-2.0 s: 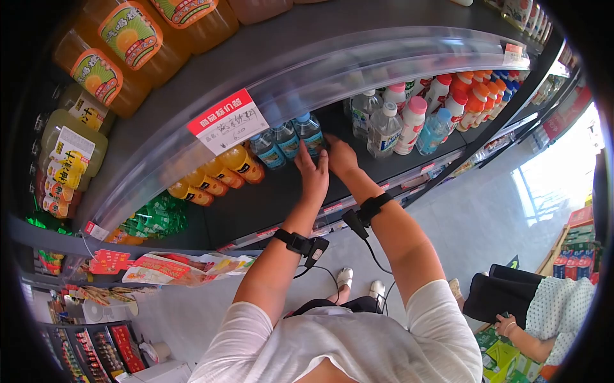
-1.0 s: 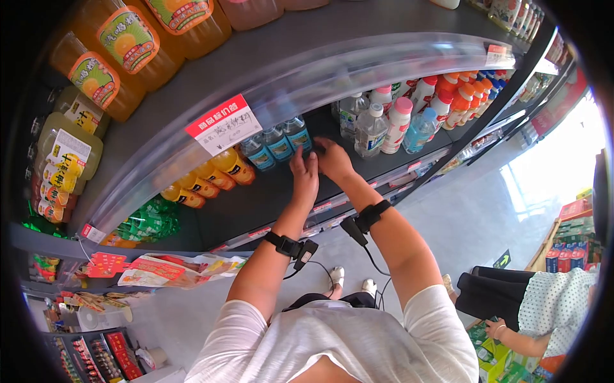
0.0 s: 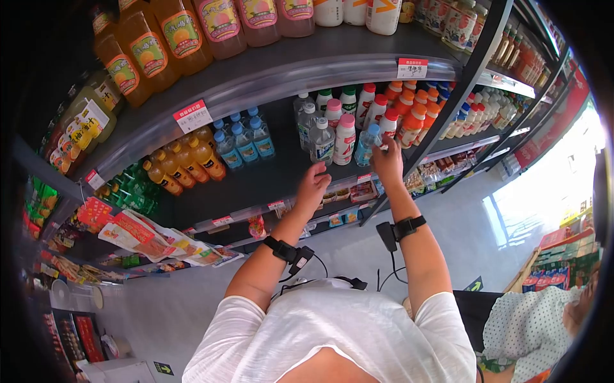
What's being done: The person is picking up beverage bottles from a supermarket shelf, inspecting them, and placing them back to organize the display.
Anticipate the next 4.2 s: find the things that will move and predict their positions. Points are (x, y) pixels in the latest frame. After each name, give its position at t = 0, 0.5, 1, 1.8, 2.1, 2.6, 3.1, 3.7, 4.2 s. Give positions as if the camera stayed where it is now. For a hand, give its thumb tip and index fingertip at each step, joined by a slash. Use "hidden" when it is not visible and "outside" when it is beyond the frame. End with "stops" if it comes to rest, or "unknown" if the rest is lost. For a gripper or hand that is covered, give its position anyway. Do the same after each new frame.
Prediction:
blue-capped water bottle with blue label: (367, 145) (366, 149) (358, 174) (341, 195) (343, 193) (367, 202) (371, 173) (371, 173) (367, 182)
brown wiping cloth: (378, 159) (383, 170) (389, 187) (352, 160) (366, 188) (393, 190) (398, 166) (377, 218) (380, 222)
left hand: (331, 177)/(324, 164) (338, 195)/(333, 184) (367, 203)/(346, 165) (341, 216)/(350, 201) (339, 210)/(355, 202) (363, 228)/(363, 193) (386, 203)/(380, 171) (384, 197)/(375, 170) (379, 209)/(372, 179)
right hand: (374, 149)/(383, 137) (368, 142)/(374, 128) (372, 166)/(371, 146) (352, 161)/(341, 138) (364, 158)/(355, 151) (393, 172)/(384, 155) (372, 183)/(379, 159) (393, 191)/(376, 188) (388, 197)/(374, 200)

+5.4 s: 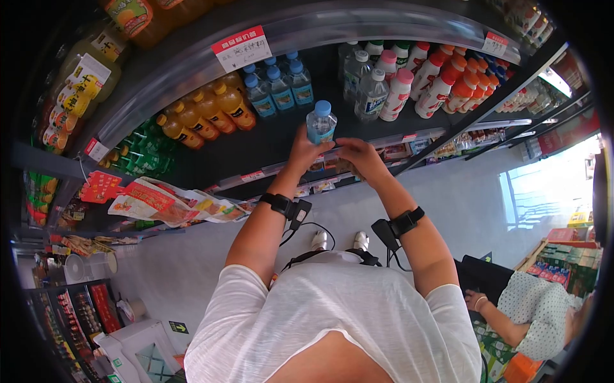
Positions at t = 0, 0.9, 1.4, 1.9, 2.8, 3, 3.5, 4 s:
blue-capped water bottle with blue label: (321, 124) (318, 124) (329, 96) (327, 83) (322, 74) (322, 74) (324, 70) (322, 68)
brown wiping cloth: (347, 163) hidden hidden hidden hidden hidden hidden (370, 160)
left hand: (332, 143)/(319, 122) (317, 156)/(309, 126) (325, 122)/(316, 97) (323, 113)/(317, 88) (328, 102)/(317, 76) (326, 100)/(315, 73) (330, 105)/(322, 75) (334, 94)/(319, 73)
right hand: (341, 152)/(337, 143) (321, 152)/(328, 124) (328, 120)/(337, 99) (320, 105)/(337, 89) (316, 94)/(329, 78) (317, 91)/(328, 76) (328, 102)/(338, 84) (365, 149)/(371, 129)

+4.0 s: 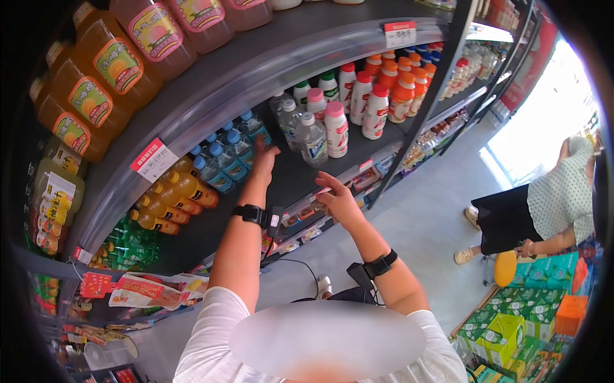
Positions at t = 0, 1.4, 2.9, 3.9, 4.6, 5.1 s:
white bottle with pink cap: (336, 129) (336, 129) (336, 129) (338, 157) (356, 187) (284, 185)
brown wiping cloth: (329, 204) (421, 232) (355, 127) (372, 155) (364, 141) (354, 173)
left hand: (277, 151)/(260, 134) (312, 216)/(306, 202) (319, 157)/(306, 135) (358, 178)/(327, 153) (368, 205)/(351, 174) (305, 198)/(278, 175)
right hand: (319, 196)/(321, 173) (419, 217)/(411, 208) (341, 119)/(346, 95) (353, 136)/(344, 128) (352, 148)/(347, 141) (346, 151)/(339, 155)

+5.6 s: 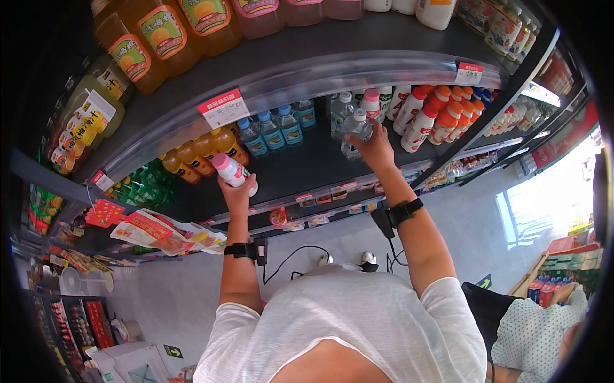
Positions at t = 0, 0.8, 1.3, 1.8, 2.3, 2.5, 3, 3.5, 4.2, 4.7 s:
white bottle with pink cap: (235, 174) (209, 184) stops
clear bottle with white cap: (356, 133) (248, 164) (222, 172) stops
clear bottle with white cap: (342, 114) (342, 114) (341, 119) (330, 127) (261, 159) (247, 167) stops
clear bottle with white cap: (334, 103) (334, 103) (334, 103) (334, 103) (334, 103) (334, 103) (335, 113) (330, 114) (266, 157) (275, 149)
left hand: (254, 175)/(229, 166) (225, 182)/(199, 181) (225, 198)/(200, 191) (310, 171)/(300, 153) (276, 176)/(259, 162) (265, 181)/(248, 168) (260, 190)/(239, 177) (281, 187)/(277, 174) (273, 188)/(261, 172) (306, 175)/(300, 168)
right hand: (350, 137)/(373, 118) (247, 177)/(258, 145) (337, 115)/(358, 91) (326, 132)/(339, 108) (259, 167)/(266, 137) (245, 175)/(251, 144) (328, 89)/(332, 82) (331, 97)/(336, 89) (258, 150)/(260, 132) (346, 151)/(346, 146)

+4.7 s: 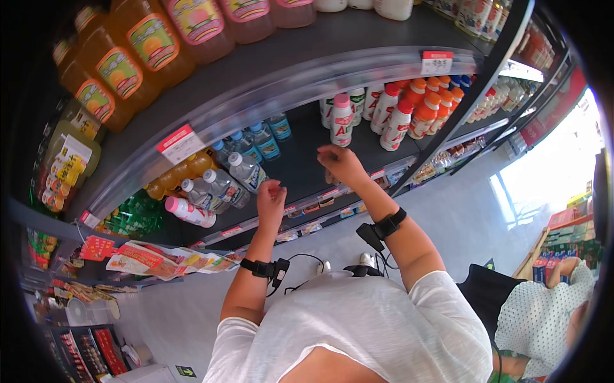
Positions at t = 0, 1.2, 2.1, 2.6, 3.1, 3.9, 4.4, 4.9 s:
white bottle with pink cap: (342, 121) (316, 149) (274, 176) (267, 180) stops
white bottle with green cap: (327, 112) (327, 112) (332, 118) (333, 118) (325, 159) (291, 172) stops
white bottle with green cap: (356, 106) (356, 106) (356, 106) (356, 106) (356, 106) (356, 106) (353, 111) (316, 133)
brown wiping cloth: (332, 172) (366, 182) hidden hidden hidden hidden hidden hidden
left hand: (284, 189)/(277, 182) (330, 159)/(310, 148) (285, 188)/(263, 180) (309, 188)/(298, 176) (335, 174)/(317, 154) (307, 193)/(280, 176) (303, 200)/(278, 181) (300, 203)/(284, 185)
right hand: (320, 161)/(320, 155) (355, 171)/(351, 164) (326, 94)/(326, 86) (336, 105)/(337, 95) (329, 150)/(322, 132) (285, 166)/(277, 141) (348, 88)/(351, 78) (314, 120)/(314, 106)

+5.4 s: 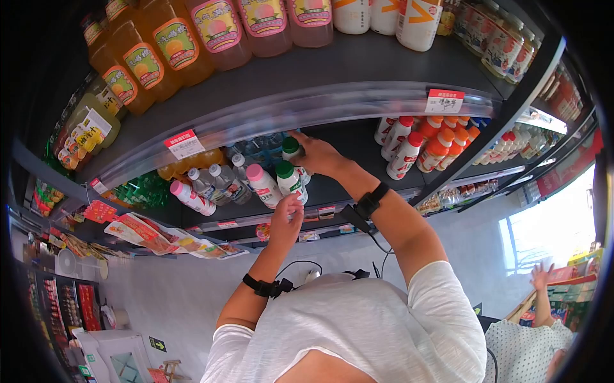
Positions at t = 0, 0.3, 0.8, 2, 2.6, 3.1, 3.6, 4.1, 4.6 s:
white bottle with red cap: (405, 156) (405, 156) (405, 156) (416, 153) (416, 158) (407, 174) (411, 215) (368, 244) (381, 238)
brown wiping cloth: hidden (357, 189) (407, 212) (418, 230) (422, 216) (433, 200) (420, 183) (393, 218) (400, 223)
left hand: (300, 212)/(297, 196) (323, 211)/(323, 198) (378, 195)/(374, 175) (416, 174)/(394, 138) (415, 173)/(400, 153) (411, 188)/(396, 166) (414, 227)/(408, 195) (369, 242)/(387, 239) (387, 234)/(381, 211)
right hand: (294, 160)/(293, 135) (346, 173)/(344, 166) (407, 193)/(404, 188) (413, 216)/(410, 211) (428, 201)/(417, 202) (445, 194)/(434, 179) (409, 188)/(418, 160) (394, 205)/(384, 177) (401, 203)/(396, 189)

